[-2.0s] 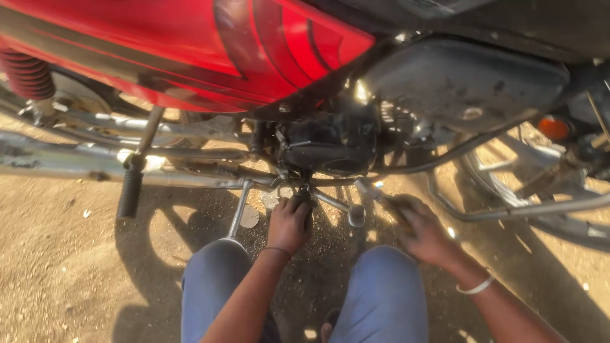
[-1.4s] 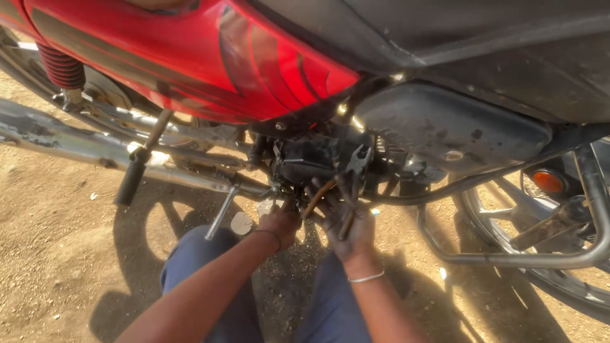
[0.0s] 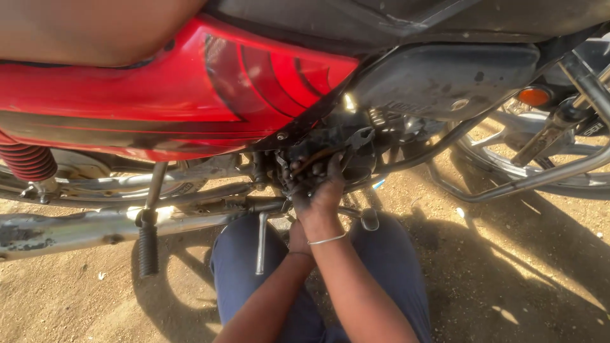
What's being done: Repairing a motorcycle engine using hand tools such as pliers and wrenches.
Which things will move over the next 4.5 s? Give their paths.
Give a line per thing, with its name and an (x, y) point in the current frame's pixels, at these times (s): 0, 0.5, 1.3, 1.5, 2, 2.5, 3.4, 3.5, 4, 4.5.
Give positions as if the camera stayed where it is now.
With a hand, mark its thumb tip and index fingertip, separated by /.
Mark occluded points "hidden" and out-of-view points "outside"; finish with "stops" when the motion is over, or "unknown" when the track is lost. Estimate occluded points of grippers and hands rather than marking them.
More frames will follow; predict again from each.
pliers with brown handles: (340, 151) (349, 147) (390, 140) (386, 139) (383, 140) (383, 142) (389, 146) stops
left hand: (330, 224)/(322, 218) (327, 227)/(325, 218) (348, 216)/(349, 199) (361, 164)/(362, 141) (350, 146)/(356, 134) (351, 145)/(353, 136) (352, 145)/(359, 136) (352, 144)/(360, 135) (352, 141)/(362, 131) (358, 139)/(365, 130)
right hand: (339, 153)/(318, 170) (342, 149)/(316, 154) (428, 167)/(411, 131) (426, 166)/(409, 132) (418, 173)/(404, 137) (419, 177)/(405, 137) (424, 184)/(420, 160) (426, 185)/(423, 162) (420, 190)/(426, 177) (421, 190)/(429, 178)

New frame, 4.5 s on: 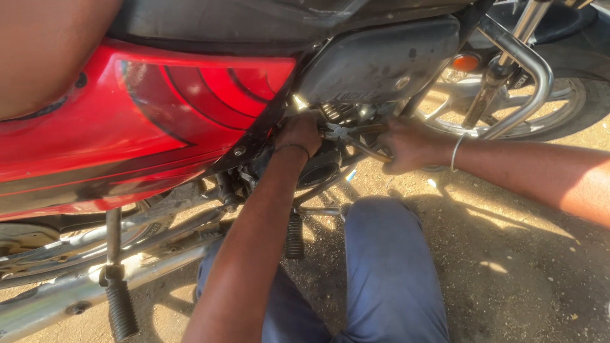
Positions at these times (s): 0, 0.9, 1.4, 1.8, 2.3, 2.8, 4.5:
left hand: (317, 132)/(322, 122) (317, 134)/(328, 122) (320, 137)/(330, 123) (321, 135)/(331, 122) (321, 135)/(331, 124) (325, 138)/(329, 121) outside/(16, 151)
right hand: (389, 168)/(394, 155) (393, 175)/(399, 160) (392, 175)/(402, 162) (394, 174)/(404, 163) (394, 178)/(406, 165) (402, 175)/(398, 155) unknown

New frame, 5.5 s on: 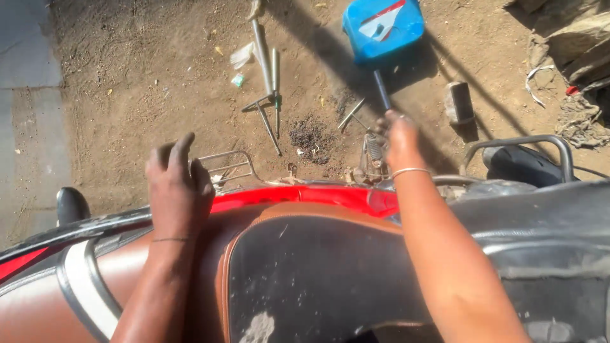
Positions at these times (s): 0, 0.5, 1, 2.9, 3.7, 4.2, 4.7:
silver T-handle wrench: (355, 116) (355, 116) (355, 116) (345, 144) (378, 151) (415, 93) (392, 107)
T-handle wrench with dark grip: (266, 122) (266, 122) (266, 122) (260, 170) (254, 178) (258, 171) (295, 121)
right hand: (387, 117)/(384, 119) (338, 171)/(337, 168) (339, 169)/(340, 157) (358, 166)/(357, 164) (402, 178)/(396, 168) (422, 163)/(417, 156) (401, 140)/(395, 118)

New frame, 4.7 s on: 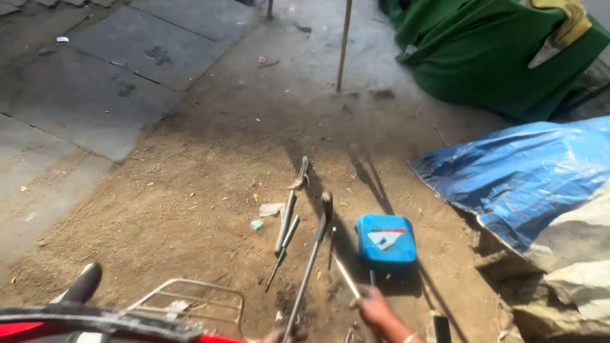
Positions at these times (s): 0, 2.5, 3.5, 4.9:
silver T-handle wrench: (345, 274) hidden outside outside
T-handle wrench with dark grip: (311, 262) outside stops
left hand: (300, 297)/(309, 292) outside outside outside

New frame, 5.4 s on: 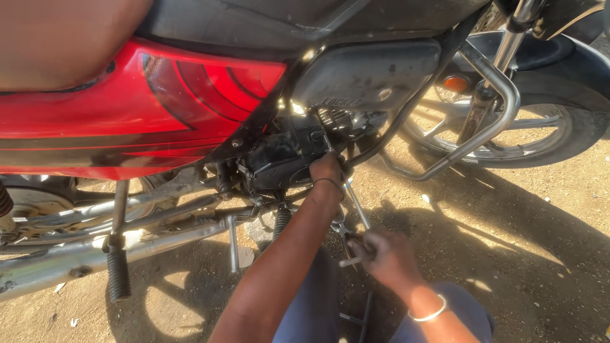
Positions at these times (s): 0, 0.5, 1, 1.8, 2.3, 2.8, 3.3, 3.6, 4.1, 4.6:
silver T-handle wrench: (354, 200) (354, 201) (353, 190) (354, 196) (338, 244) (326, 293) (254, 209) (271, 241) (268, 233) (265, 234)
chrome kick-start lever: (232, 231) (232, 231) (232, 231) (232, 231) (232, 231) (265, 215) (296, 181) stops
left hand: (336, 151)/(339, 156) (334, 150)/(343, 157) (367, 245)/(378, 240) (396, 232)/(390, 246) (303, 256)/(303, 245) (321, 217)/(296, 178) (279, 231)/(265, 198) (263, 224)/(264, 217) (270, 259)/(271, 269) (277, 289)/(270, 303)
right hand: (357, 245)/(365, 248) (348, 237)/(364, 250) (354, 242)/(357, 241) (387, 242)/(377, 243) (352, 299)/(367, 317) (338, 332)/outside (274, 282)/(279, 284) (273, 285)/(276, 281) (284, 285)/(281, 281) (275, 285)/(276, 283)

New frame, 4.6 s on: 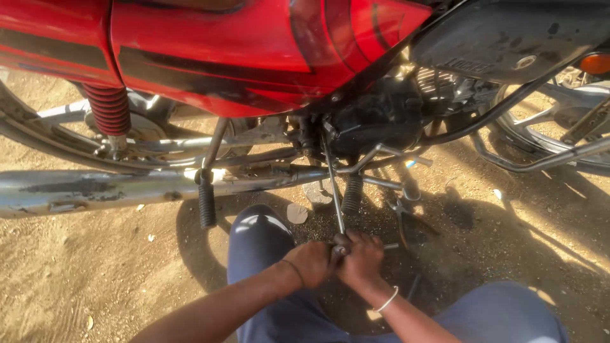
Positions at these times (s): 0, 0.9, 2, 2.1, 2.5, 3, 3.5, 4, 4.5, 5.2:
silver T-handle wrench: (335, 195) (463, 243) (440, 214) (438, 214) (437, 198) (434, 196) (415, 242) (401, 209) (402, 201) (394, 201)
left hand: (341, 251)/(329, 262) (433, 206)/(417, 198) (428, 163)/(423, 161) (429, 166)/(424, 164) (457, 227)/(454, 210) (446, 222)/(450, 211) (406, 188)/(391, 172) (396, 154)/(394, 146) (406, 152)/(403, 144) (393, 157)/(389, 153)
right hand: (339, 247)/(339, 244) (484, 307)/(491, 299) (448, 255)/(448, 242) (447, 253)/(447, 244) (433, 256)/(441, 250) (434, 254)/(444, 252) (418, 284)/(424, 280) (401, 243)/(405, 240) (397, 235)/(403, 231) (400, 241)/(405, 238)

